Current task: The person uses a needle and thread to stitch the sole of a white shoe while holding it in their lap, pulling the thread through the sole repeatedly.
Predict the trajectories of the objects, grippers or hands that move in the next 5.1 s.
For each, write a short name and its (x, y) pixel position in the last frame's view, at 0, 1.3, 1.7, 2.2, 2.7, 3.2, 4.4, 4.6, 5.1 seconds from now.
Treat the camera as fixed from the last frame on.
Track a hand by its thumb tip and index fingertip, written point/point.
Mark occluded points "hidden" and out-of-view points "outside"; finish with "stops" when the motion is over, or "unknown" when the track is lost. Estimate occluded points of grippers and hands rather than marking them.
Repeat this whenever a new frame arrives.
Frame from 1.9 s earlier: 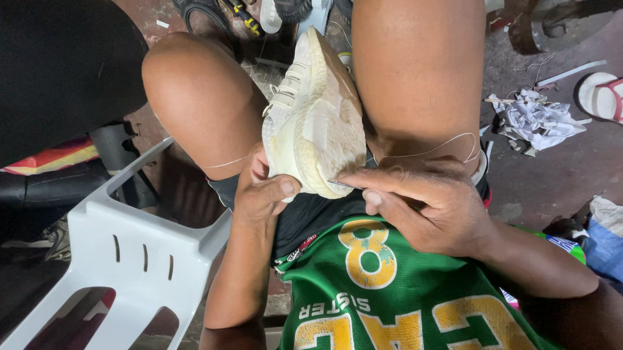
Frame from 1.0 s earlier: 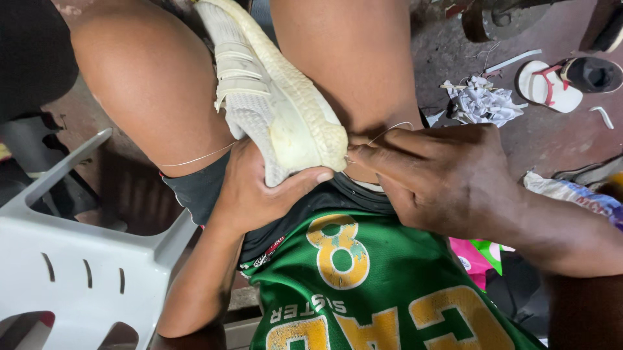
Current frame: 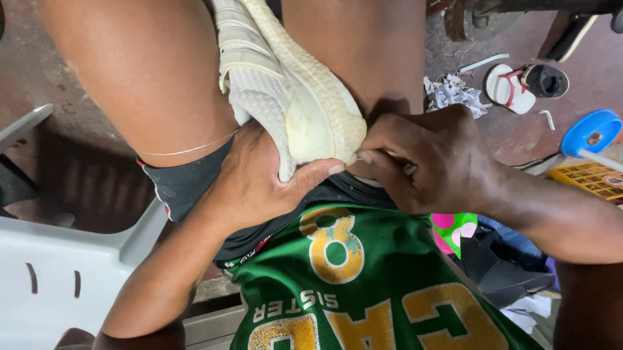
stitching awl needle: (387, 156) (424, 123) (415, 150) (409, 149) (388, 147) (390, 139) hidden hidden (386, 142)
white thread: (190, 150) (290, 158) (181, 172) (180, 171) (178, 170) (179, 168) (180, 165) stops
left hand: (338, 168)/(322, 124) (260, 142)/(281, 150) (292, 152)/(306, 150) (299, 153)/(308, 140) (302, 155)/(314, 141) (304, 152)/(318, 142) (304, 147)/(309, 139) (306, 153)/(310, 142) (301, 148)/(307, 142)
right hand: (370, 152)/(378, 151) (409, 127)/(402, 126) (393, 150)/(385, 141) (385, 155)/(381, 145) (383, 167)/(391, 142) (373, 161)/(412, 140) (375, 147)/(385, 147) (390, 153)/(391, 147) (369, 163)/(392, 138)

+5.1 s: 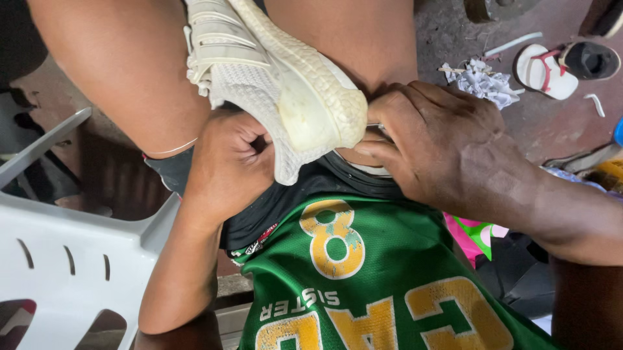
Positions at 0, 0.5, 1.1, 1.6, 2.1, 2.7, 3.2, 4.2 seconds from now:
white sneaker: (273, 78) (269, 77) (260, 82) (244, 74) (290, 65) (281, 78) (268, 73) (300, 73)
stitching awl needle: (375, 126) (395, 118) (414, 136) (363, 147) (396, 157) (417, 159) (409, 151) (392, 135)
white thread: (173, 150) (175, 150) (367, 137) (343, 151) (372, 154) (369, 165) (369, 108) (254, 160)
left hand: (292, 135)/(297, 129) (291, 137)/(296, 126) (363, 182)/(357, 168) (312, 164)/(311, 163) (345, 156)/(351, 133) (379, 192)/(394, 109) (376, 187)/(359, 85) (222, 174)/(228, 179)
right hand: (358, 149)/(380, 122) (369, 147)/(439, 119) (381, 147)/(424, 136) (332, 164)/(340, 139) (373, 170)/(385, 167) (377, 180)/(385, 163) outside (341, 154)/(370, 94)

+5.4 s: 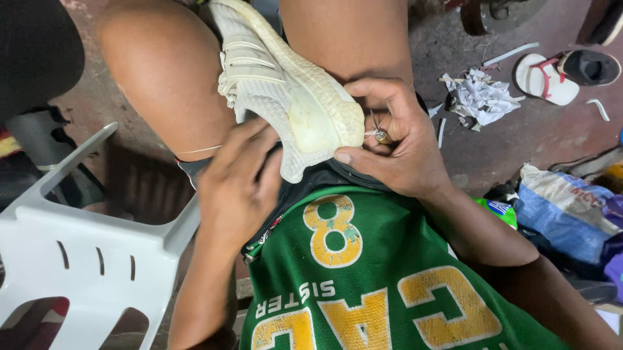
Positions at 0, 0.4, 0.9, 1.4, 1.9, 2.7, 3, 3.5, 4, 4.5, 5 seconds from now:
white sneaker: (284, 92) (274, 101) (277, 101) (271, 96) (274, 100) (273, 96) (259, 98) (273, 80) (258, 93) (251, 88) (255, 73)
stitching awl needle: (380, 134) (383, 153) (370, 133) (450, 102) (414, 90) (409, 106) hidden hidden hidden hidden hidden
white thread: (370, 134) (363, 141) (355, 140) (391, 129) (210, 149) (388, 110) (415, 94) (190, 247) (209, 197) (204, 187) (439, 110)
left hand: (272, 154)/(271, 134) (289, 152)/(270, 151) (288, 153)/(282, 153) (288, 153)/(295, 133) (283, 162)/(295, 149) (316, 178)/(315, 158) (350, 210)/(337, 181) (118, 254)/(121, 242) (136, 258)/(148, 248) (295, 236)/(285, 235) (341, 151)/(322, 124)
right hand: (342, 155)/(355, 92) (360, 183)/(380, 87) (327, 171)/(351, 112) (444, 109)/(427, 124) (397, 99)/(399, 127) (412, 110)/(384, 121) (391, 153)/(346, 107) (407, 108)/(346, 110) (402, 102)/(336, 99) (396, 83)/(316, 93) (335, 127)/(315, 82)

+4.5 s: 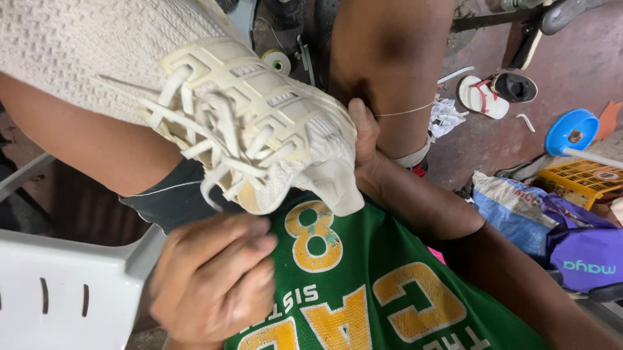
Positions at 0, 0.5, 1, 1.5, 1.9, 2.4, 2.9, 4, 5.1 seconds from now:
white sneaker: (219, 97) (225, 80) (250, 89) (250, 87) (240, 86) (248, 94) (253, 101) (261, 93) (278, 93)
stitching awl needle: hidden hidden (413, 113) (292, 185) (295, 167) (327, 156) (344, 149) hidden hidden
white thread: (170, 189) (400, 119) (335, 160) (394, 136) (394, 136) (394, 136) (394, 136) (394, 136) (267, 163)
left hand: (267, 241)/(257, 239) (311, 158)/(292, 131) (227, 168)/(240, 118) (229, 162)/(244, 114) (244, 156)/(245, 119) (300, 170)/(294, 146) (308, 174)/(286, 137) (286, 187)/(254, 154) (275, 167)/(262, 161)
right hand: (360, 96)/(285, 104) (306, 132)/(285, 91) (419, 113)/(401, 110) (315, 187)/(295, 168) (325, 176)/(305, 159) (350, 159)/(331, 146) (355, 151)/(343, 143) (349, 131)/(355, 127) (373, 124)/(371, 121)

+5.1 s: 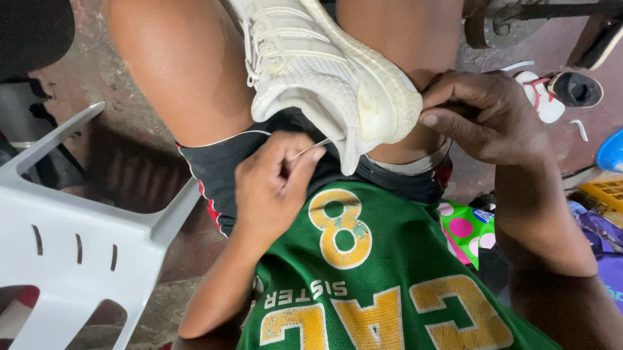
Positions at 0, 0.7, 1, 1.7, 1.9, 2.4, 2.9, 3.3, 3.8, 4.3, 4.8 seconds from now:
white sneaker: (326, 73) (309, 69) (307, 69) (303, 67) (303, 70) (303, 70) (299, 73) (299, 70) (297, 72) (293, 62) (311, 49)
stitching awl needle: hidden (429, 128) hidden hidden hidden (392, 125) (388, 127) (386, 129) (393, 139) (400, 150) (407, 161)
white thread: (313, 147) (232, 130) (235, 123) (242, 108) (243, 113) (242, 114) (240, 122) (228, 121) (397, 120) (409, 148) (401, 124)
left hand: (316, 151)/(304, 144) (306, 128)/(320, 131) (306, 133)/(317, 139) (303, 130)/(318, 125) (305, 132)/(321, 124) (303, 137)/(309, 135) (304, 133)/(317, 125) (307, 129)/(313, 125) (277, 141)/(274, 120) (383, 146)/(390, 129) (355, 127)/(382, 111)
right hand: (426, 116)/(424, 112) (399, 134)/(397, 125) (396, 133)/(394, 125) (403, 128)/(406, 119) (381, 142)/(398, 121) (368, 144)/(413, 120) (368, 148)/(397, 129) (367, 141)/(411, 118) (420, 120)/(457, 121) (398, 145)/(423, 139) (374, 153)/(383, 138)

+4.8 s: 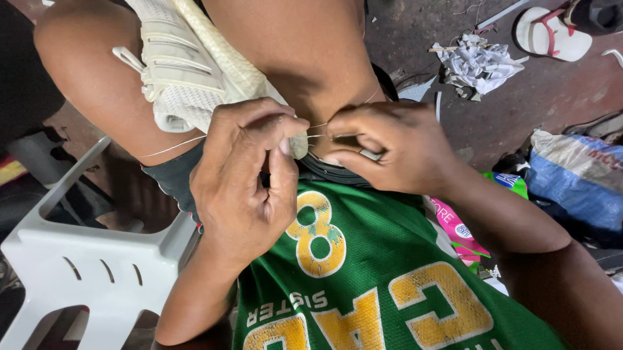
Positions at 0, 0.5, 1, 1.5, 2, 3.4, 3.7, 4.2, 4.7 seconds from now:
white sneaker: (206, 76) (207, 81) (200, 83) (198, 77) (194, 80) (207, 88) (206, 86) (211, 86) (229, 97)
stitching awl needle: (368, 154) (373, 109) (364, 105) (361, 102) (365, 140) (375, 147) (364, 155) (348, 168) (350, 147)
white thread: (316, 130) (350, 144) (333, 133) (336, 134) (330, 139) (321, 159) (377, 108) (348, 123) (332, 144)
left hand: (279, 140)/(293, 121) (330, 151)/(326, 134) (321, 143)/(309, 136) (324, 141)/(314, 128) (315, 139)/(308, 130) (340, 194)/(321, 90) (344, 189)/(324, 86) (353, 180)/(321, 69) (236, 162)/(229, 141)
right hand: (333, 152)/(340, 134) (362, 135)/(358, 143) (351, 132)/(349, 137) (351, 127)/(348, 132) (333, 157)/(333, 133) (342, 133)/(353, 133) (453, 85)/(454, 74) (359, 161)/(348, 136) (311, 182)/(311, 109)

